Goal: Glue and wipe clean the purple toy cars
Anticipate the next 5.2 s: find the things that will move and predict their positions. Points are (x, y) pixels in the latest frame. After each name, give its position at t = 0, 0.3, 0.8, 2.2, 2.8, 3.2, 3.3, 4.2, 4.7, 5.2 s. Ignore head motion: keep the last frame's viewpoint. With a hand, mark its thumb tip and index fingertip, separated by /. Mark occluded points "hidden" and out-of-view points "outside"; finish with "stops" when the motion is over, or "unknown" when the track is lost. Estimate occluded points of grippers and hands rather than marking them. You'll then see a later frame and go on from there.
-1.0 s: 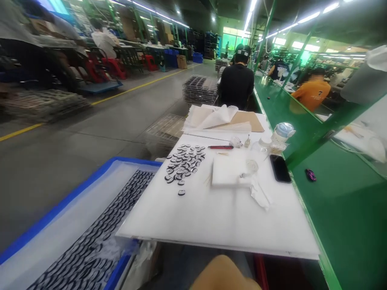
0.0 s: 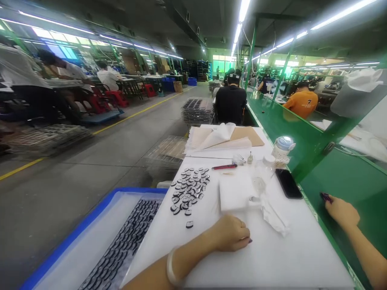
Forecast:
purple toy car: (326, 197) (319, 207) (245, 239) (247, 234) (247, 240) (246, 245) (246, 244) (245, 239) (246, 236) (245, 232)
clear glue syringe: (254, 199) (254, 199) (254, 199) (275, 207) (251, 209) (271, 188) (259, 190) (268, 187) (275, 216) (271, 211)
left hand: (249, 241)/(243, 239) (244, 248)/(243, 236) (240, 266)/(235, 249) (254, 247)/(246, 234) (252, 257)/(247, 233) (250, 263)/(246, 234) (252, 268)/(247, 233) (247, 232)/(246, 218) (251, 254)/(246, 231) (252, 246)/(248, 230)
right hand: (326, 198)/(326, 202) (321, 214)/(317, 204) (255, 206)/(254, 195) (286, 196)/(272, 221) (247, 213)/(252, 223) (262, 188)/(258, 185) (253, 189)/(250, 188) (264, 183)/(258, 190) (291, 211)/(272, 230) (283, 198)/(271, 225)

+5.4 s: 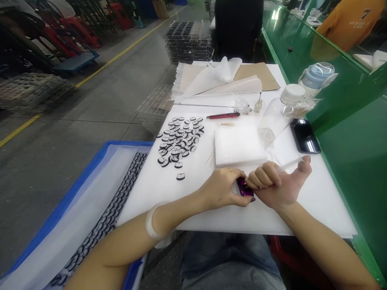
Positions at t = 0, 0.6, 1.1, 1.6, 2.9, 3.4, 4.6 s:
clear glue syringe: (283, 168) (284, 172) (282, 188) (281, 185) (308, 166) (260, 150) (258, 149)
left hand: (251, 200)/(248, 185) (250, 200)/(247, 186) (249, 201)/(248, 185) (253, 202)/(248, 185) (259, 207)/(246, 186) (246, 202)/(236, 190) (234, 198)/(231, 200)
right hand: (310, 154)/(279, 183) (311, 160)/(278, 186) (315, 190)/(279, 198) (314, 185)/(281, 196) (384, 175)/(303, 181) (297, 146)/(264, 138) (236, 191)/(248, 203)

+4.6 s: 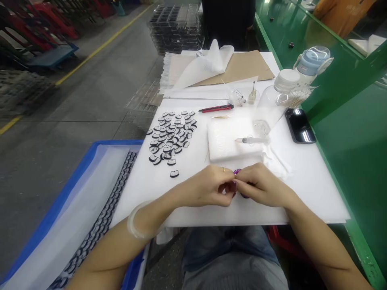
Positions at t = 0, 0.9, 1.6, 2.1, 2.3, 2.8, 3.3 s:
purple toy car: (238, 177) (243, 185) (241, 187) (239, 187) (237, 187) (238, 185) (242, 182)
crumpled white wipe: (275, 162) (275, 162) (275, 162) (275, 162) (277, 164) (298, 161) (313, 58)
thin wooden toothpick: hidden (249, 177) (255, 169) hidden hidden hidden (263, 172)
left hand: (230, 192)/(226, 195) (247, 196)/(244, 175) (241, 198)/(243, 176) stops
right hand: (230, 185)/(243, 197) (250, 169)/(269, 178) (256, 160)/(268, 170) (274, 140)/(274, 148) (274, 140)/(272, 142) (318, 128)/(318, 141) (302, 70)/(306, 72)

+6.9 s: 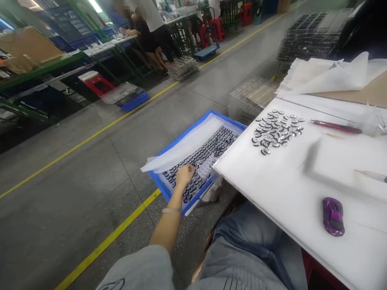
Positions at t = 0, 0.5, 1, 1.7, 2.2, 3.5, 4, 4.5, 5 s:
crumpled white wipe: hidden hidden hidden (348, 257) (365, 259) (343, 238) (340, 238) stops
small black car window piece: hidden hidden (244, 188) (361, 250) (343, 233) (338, 226) (333, 223) stops
left hand: (196, 165)/(193, 166) (195, 171)/(192, 171) (239, 185)/(237, 182) (369, 252)/(357, 237) (348, 237)/(344, 230) (331, 225)/(339, 221) (324, 217)/(334, 212) stops

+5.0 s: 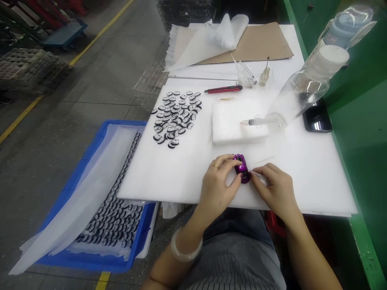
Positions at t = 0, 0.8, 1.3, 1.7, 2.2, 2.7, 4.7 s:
purple toy car: (242, 168) (243, 167) (242, 171) (240, 172) (242, 172) (249, 161) hidden
crumpled white wipe: (259, 176) (302, 159) (303, 162) (303, 162) (303, 162) (303, 162) hidden
left hand: (237, 173)/(242, 163) (243, 173)/(245, 158) (243, 168)/(244, 161) (237, 171)/(241, 159) (232, 166)/(238, 160) (226, 163)/(231, 162) unknown
right hand: (253, 172)/(253, 173) (296, 151)/(301, 146) (268, 165)/(264, 159) (263, 174)/(256, 165) (243, 184)/(245, 168) (257, 167)/(259, 154) (351, 98)/(350, 105)

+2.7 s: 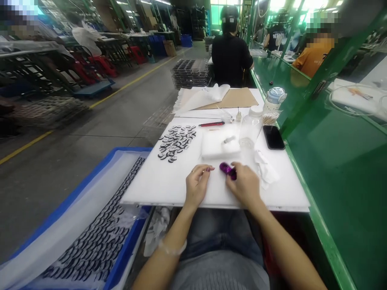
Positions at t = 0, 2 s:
right hand: (232, 173)/(233, 164) (301, 128)/(303, 132)

